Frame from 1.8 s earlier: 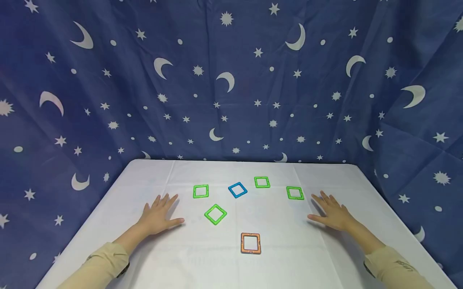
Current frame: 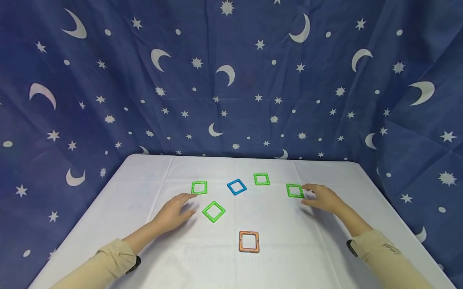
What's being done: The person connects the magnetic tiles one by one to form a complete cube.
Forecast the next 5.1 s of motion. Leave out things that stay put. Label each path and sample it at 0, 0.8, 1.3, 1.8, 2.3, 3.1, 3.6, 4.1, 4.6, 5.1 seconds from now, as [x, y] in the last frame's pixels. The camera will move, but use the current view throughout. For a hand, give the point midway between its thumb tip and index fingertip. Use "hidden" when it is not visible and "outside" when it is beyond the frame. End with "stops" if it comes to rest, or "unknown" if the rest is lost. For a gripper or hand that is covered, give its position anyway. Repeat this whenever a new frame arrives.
green square magnetic tile: [295, 190] [295, 190] [295, 190] [294, 190] [294, 190] [294, 190] [294, 191] [289, 190] [284, 198] [278, 206]
left hand: [196, 202] [224, 220] [238, 235] [240, 241] stops
right hand: [301, 195] [293, 188] [290, 189] [291, 190] [291, 192] [290, 191] [290, 192] [286, 191] [280, 199] [275, 207]

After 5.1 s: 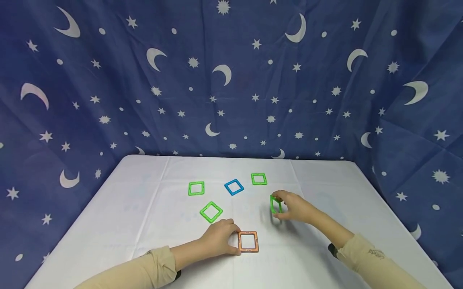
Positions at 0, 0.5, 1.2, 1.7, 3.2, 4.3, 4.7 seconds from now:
green square magnetic tile: [276, 206] [270, 216] [262, 230] [259, 235] stops
left hand: [240, 244] [239, 244] [239, 244] [239, 244] [239, 245] [240, 233] [237, 225]
right hand: [272, 206] [267, 215] [259, 230] [257, 236] stops

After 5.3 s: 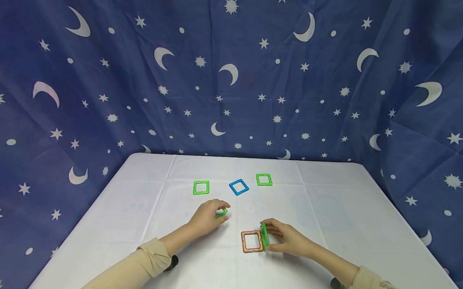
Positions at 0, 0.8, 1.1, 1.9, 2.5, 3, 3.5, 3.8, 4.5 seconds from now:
green square magnetic tile: [265, 236] [264, 236] [264, 236] [264, 235] [262, 233] [261, 230] [259, 228] [259, 227] [256, 225]
green square magnetic tile: [218, 211] [217, 211] [219, 211] [221, 211] [226, 210] [242, 215] [247, 218] stops
left hand: [228, 213] [219, 213] [221, 213] [221, 217] [228, 212] [243, 216] [248, 216] [250, 219] [244, 223]
right hand: [261, 236] [261, 235] [261, 235] [261, 233] [259, 232] [258, 229] [257, 228] [257, 228] [254, 225]

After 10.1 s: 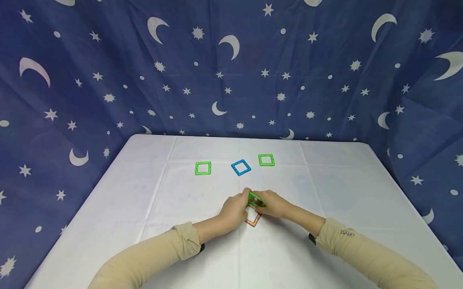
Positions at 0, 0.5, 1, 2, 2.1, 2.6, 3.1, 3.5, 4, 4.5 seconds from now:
green square magnetic tile: [257, 201] [255, 199] [256, 200] [246, 200] stops
green square magnetic tile: [249, 200] [240, 203] [244, 203] [237, 207] stops
left hand: [246, 202] [245, 203] [247, 206] [242, 208] [242, 208] [240, 209] stops
right hand: [253, 206] [252, 205] [253, 205] [249, 206] [250, 206] [255, 199] [264, 171] [263, 163] [263, 163] [268, 161]

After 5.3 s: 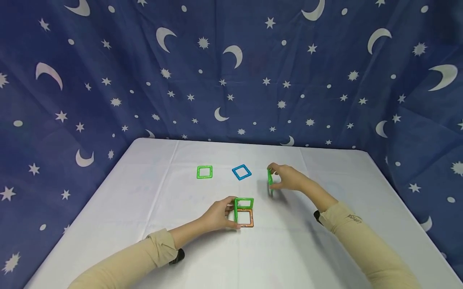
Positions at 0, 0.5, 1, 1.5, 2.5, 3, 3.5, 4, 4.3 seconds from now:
orange square magnetic tile: [245, 218] [243, 216] [242, 214] [243, 215] [241, 214] [241, 213] [238, 216] [235, 217] [234, 218]
green square magnetic tile: [245, 203] [243, 202] [243, 200] [243, 200] [242, 200] [238, 199] [230, 207] [226, 212] [225, 213]
green square magnetic tile: [236, 211] [235, 210] [234, 208] [234, 208] [232, 207] [231, 209] [234, 221] stops
green square magnetic tile: [270, 180] [263, 195] [255, 203] [252, 207] [250, 208] [248, 203] [241, 203] [234, 204] [233, 204]
left hand: [240, 214] [238, 212] [238, 208] [239, 209] [236, 207] [234, 208] [227, 217] stops
right hand: [267, 179] [260, 196] [252, 204] [251, 209] [249, 209] [247, 203] [244, 203] [240, 206] [240, 205]

